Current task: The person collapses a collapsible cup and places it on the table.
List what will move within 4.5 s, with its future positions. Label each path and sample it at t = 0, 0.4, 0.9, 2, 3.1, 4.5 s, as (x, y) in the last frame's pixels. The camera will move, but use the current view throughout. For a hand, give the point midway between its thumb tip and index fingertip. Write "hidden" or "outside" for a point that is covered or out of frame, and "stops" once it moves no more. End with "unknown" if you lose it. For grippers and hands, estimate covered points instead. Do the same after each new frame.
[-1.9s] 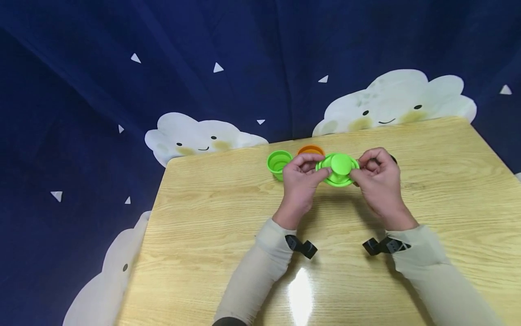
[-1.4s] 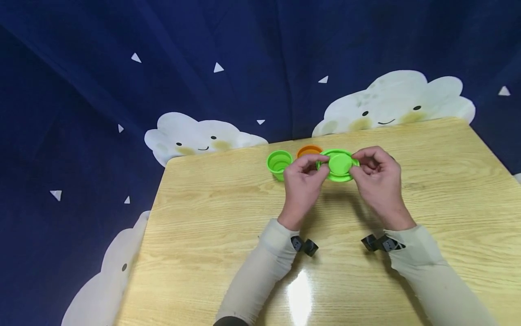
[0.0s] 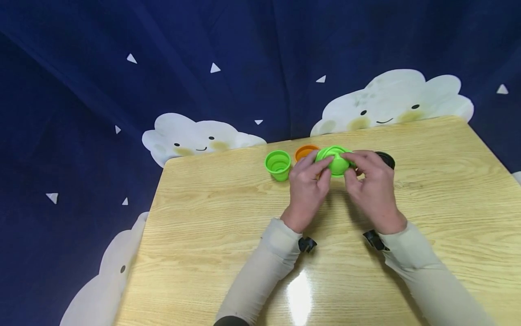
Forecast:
green collapsible cup: (335, 161) (334, 160) (332, 168) (332, 164) (346, 164) (349, 165)
left hand: (331, 160) (330, 161) (326, 161) (331, 165) (340, 166) (344, 167)

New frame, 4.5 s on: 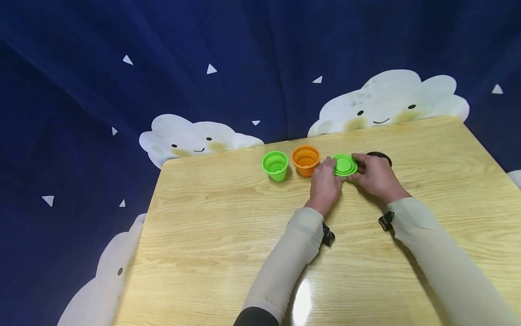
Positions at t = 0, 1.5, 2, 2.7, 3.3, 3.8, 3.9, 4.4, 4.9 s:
green collapsible cup: (344, 166) (333, 168) stops
orange collapsible cup: (306, 160) (306, 160) (306, 160) (306, 160) (307, 160) (312, 164) (313, 166) (316, 172) (313, 170)
left hand: (341, 167) (334, 166) (315, 171) (307, 175) (306, 168) (305, 165) (306, 166) (312, 171) (309, 172)
right hand: (353, 166) (352, 167) (341, 166) (323, 161) (318, 159) (324, 159) (326, 159) (327, 163) (322, 167)

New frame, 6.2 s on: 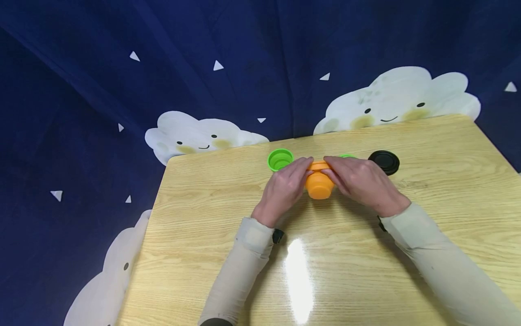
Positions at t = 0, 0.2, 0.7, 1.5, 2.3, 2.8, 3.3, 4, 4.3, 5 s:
orange collapsible cup: (320, 179) (320, 178) (322, 177) (327, 166) (315, 159) (314, 158) (318, 159) stops
left hand: (314, 166) (314, 164) (315, 166) (320, 180) (312, 165) (312, 163) (314, 165) (316, 170) (312, 165) (311, 165)
right hand: (327, 168) (327, 166) (326, 163) (335, 158) (334, 162) (328, 168) (329, 167) (331, 165) (336, 162) (334, 157)

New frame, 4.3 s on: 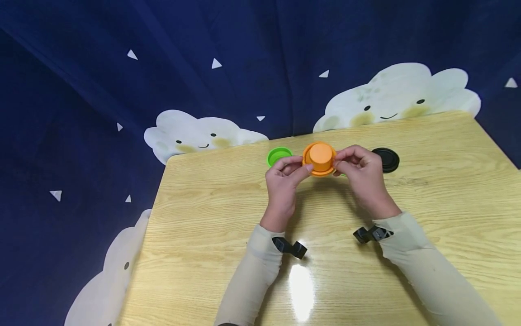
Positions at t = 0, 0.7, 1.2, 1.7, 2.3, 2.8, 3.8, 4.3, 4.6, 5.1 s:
right hand: (336, 160) (333, 155) (338, 159) (331, 152) (329, 154) (330, 155) (334, 148) (327, 155) stops

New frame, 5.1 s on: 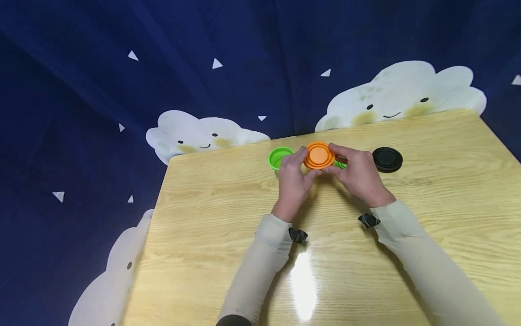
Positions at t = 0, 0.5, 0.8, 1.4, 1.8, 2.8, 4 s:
orange collapsible cup: (319, 156) (322, 157) (323, 159) (320, 162) (319, 165) (309, 165) (309, 165)
left hand: (317, 159) (318, 162) (320, 166) (319, 170) (317, 174) (308, 176) (277, 163)
right hand: (329, 158) (328, 160) (330, 161) (326, 164) (325, 169) (323, 161) (294, 159)

